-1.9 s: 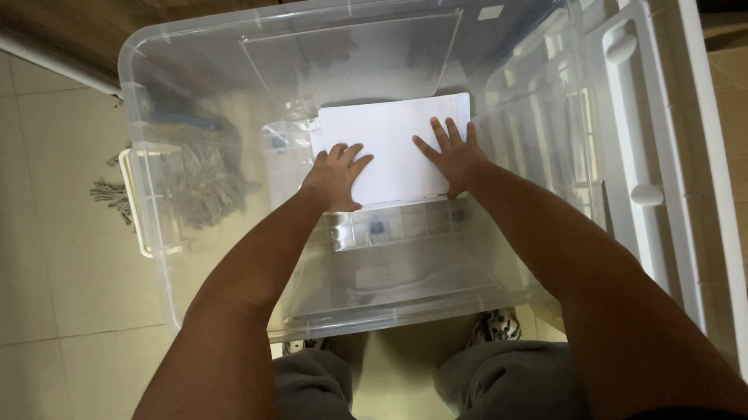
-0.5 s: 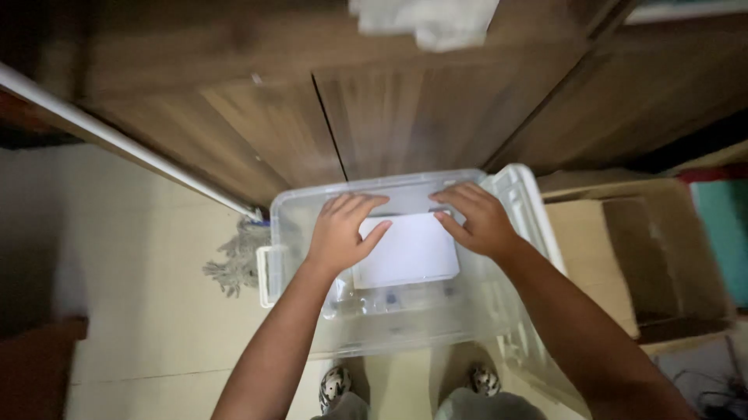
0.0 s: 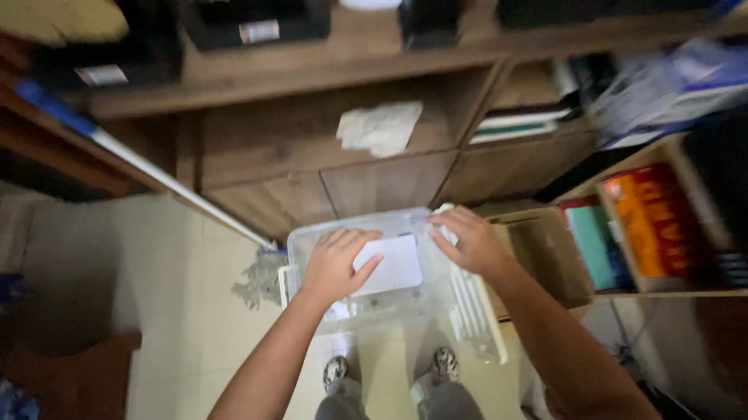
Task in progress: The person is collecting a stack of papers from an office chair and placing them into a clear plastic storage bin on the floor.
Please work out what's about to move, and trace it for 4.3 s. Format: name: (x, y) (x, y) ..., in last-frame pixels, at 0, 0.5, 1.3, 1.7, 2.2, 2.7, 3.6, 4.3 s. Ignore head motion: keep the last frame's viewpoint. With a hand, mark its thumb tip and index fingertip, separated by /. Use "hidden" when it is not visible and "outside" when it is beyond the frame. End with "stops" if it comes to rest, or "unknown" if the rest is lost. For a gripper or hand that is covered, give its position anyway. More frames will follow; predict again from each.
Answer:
left hand: (380, 260)/(377, 239) (511, 256)/(505, 218) outside outside unknown
right hand: (432, 235)/(430, 223) (626, 243)/(627, 225) outside outside unknown

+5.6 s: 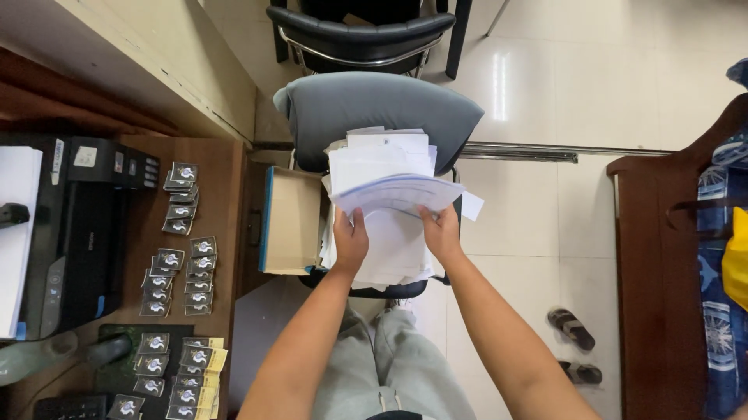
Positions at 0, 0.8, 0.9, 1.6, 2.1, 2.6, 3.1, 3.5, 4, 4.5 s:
stack of white papers: (395, 196) (397, 224) (394, 224) (388, 217) (381, 220) (394, 227) (395, 226) (398, 240) (399, 238) (398, 224)
left hand: (359, 208)/(353, 193) (363, 216)/(361, 209) (359, 218)/(359, 212) (350, 221)/(344, 207) (341, 220)/(332, 209) (363, 223)/(359, 205) (364, 228)/(361, 205) (371, 250)/(364, 224) (372, 239)/(356, 210) (376, 218)/(367, 213)
right hand: (419, 207)/(424, 190) (425, 213)/(425, 207) (421, 219)/(420, 213) (419, 223)/(430, 195) (414, 223)/(431, 207) (420, 223)/(430, 214) (424, 219)/(435, 209) (428, 238)/(426, 225) (422, 232)/(429, 218) (424, 221)/(431, 206)

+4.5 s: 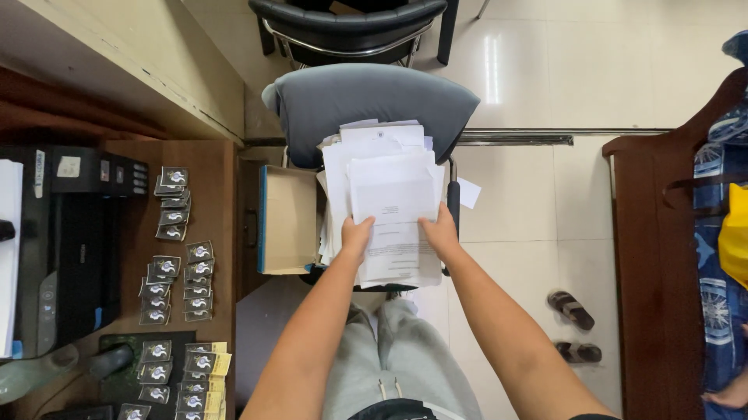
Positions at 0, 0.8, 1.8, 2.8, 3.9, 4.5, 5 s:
stack of white papers: (394, 222) (391, 224) (388, 221) (406, 217) (396, 211) (394, 185) (396, 196)
left hand: (372, 218)/(362, 212) (366, 218)/(356, 204) (360, 211)/(358, 205) (296, 215)/(289, 208) (367, 211)/(343, 196) (368, 194)/(364, 185) (369, 202)/(360, 193)
right hand: (420, 219)/(427, 203) (411, 214)/(421, 197) (412, 215)/(411, 207) (427, 217)/(432, 206) (418, 211)/(420, 194) (425, 195)/(425, 183) (422, 199)/(423, 189)

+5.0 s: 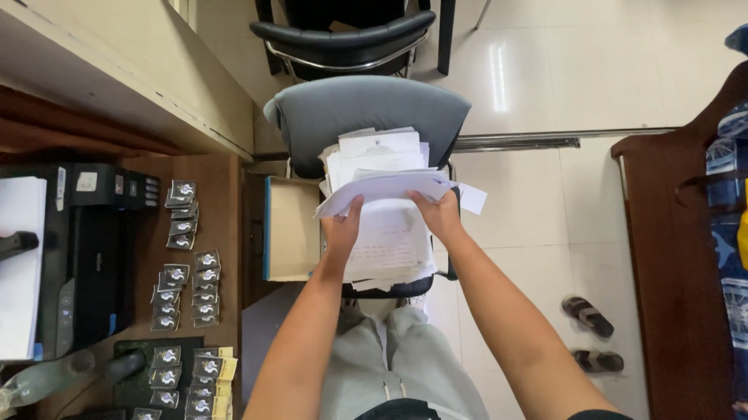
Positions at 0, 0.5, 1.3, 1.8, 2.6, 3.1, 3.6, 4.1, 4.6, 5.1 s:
stack of white papers: (386, 192) (382, 193) (379, 194) (434, 150) (518, 126) (497, 130) (416, 173) (404, 183) (423, 196) (384, 211)
small printed paper sheets: (383, 245) (383, 245) (383, 245) (378, 238) (373, 205) (356, 203) (350, 217) (349, 226) (351, 221) hidden
left hand: (360, 199)/(352, 191) (368, 202)/(355, 189) (367, 211)/(361, 199) (354, 236)/(334, 229) (356, 240)/(364, 216) (336, 221)/(326, 212) (348, 213)/(330, 203) (344, 215)/(325, 202) (322, 201)/(322, 198) (345, 199)/(356, 195)
right hand: (410, 193)/(411, 184) (406, 195)/(409, 182) (408, 202)/(408, 194) (443, 184)/(445, 180) (489, 170)/(498, 165) (470, 178)/(476, 174) (429, 204)/(432, 200) (419, 207)/(422, 203) (425, 222)/(422, 208) (411, 225)/(408, 211)

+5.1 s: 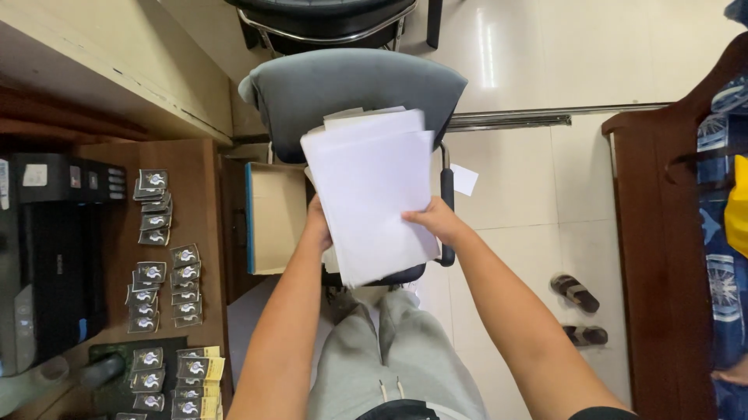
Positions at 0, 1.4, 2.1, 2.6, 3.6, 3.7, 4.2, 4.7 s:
stack of white papers: (374, 201) (379, 183) (371, 156) (355, 209) (347, 249) (347, 244) (369, 154) (365, 238)
left hand: (332, 189)/(344, 184) (350, 186)/(350, 174) (346, 201)/(342, 191) (316, 257)/(310, 235) (290, 271)/(257, 215) (291, 271)/(266, 214) (289, 262)/(274, 215) (261, 259)/(252, 212)
right hand: (403, 215)/(399, 200) (412, 187)/(413, 180) (403, 193)/(402, 182) (399, 253)/(396, 221) (403, 255)/(396, 211) (401, 248)/(394, 209) (396, 219)/(403, 179) (574, 173)/(445, 159)

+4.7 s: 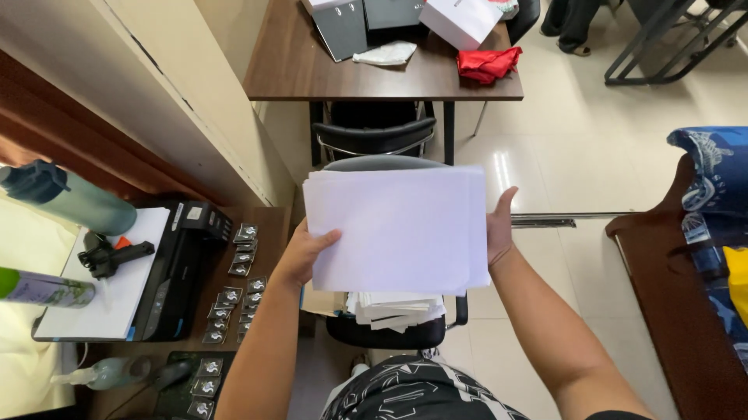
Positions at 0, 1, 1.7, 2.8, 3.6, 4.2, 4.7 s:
stack of white papers: (397, 230) (406, 244) (401, 244) (408, 224) (394, 246) (389, 229) (348, 260)
left hand: (338, 231)/(333, 213) (371, 255)/(371, 252) (368, 258)/(365, 255) (340, 255)/(360, 242) (374, 252)/(367, 241) (361, 252)/(361, 238) (310, 287)/(311, 271)
right hand: (517, 189)/(446, 190) (439, 237)/(440, 234) (434, 238)/(436, 233) (428, 239)/(429, 227) (418, 246)/(417, 242) (415, 246)/(414, 235) (381, 271)/(380, 244)

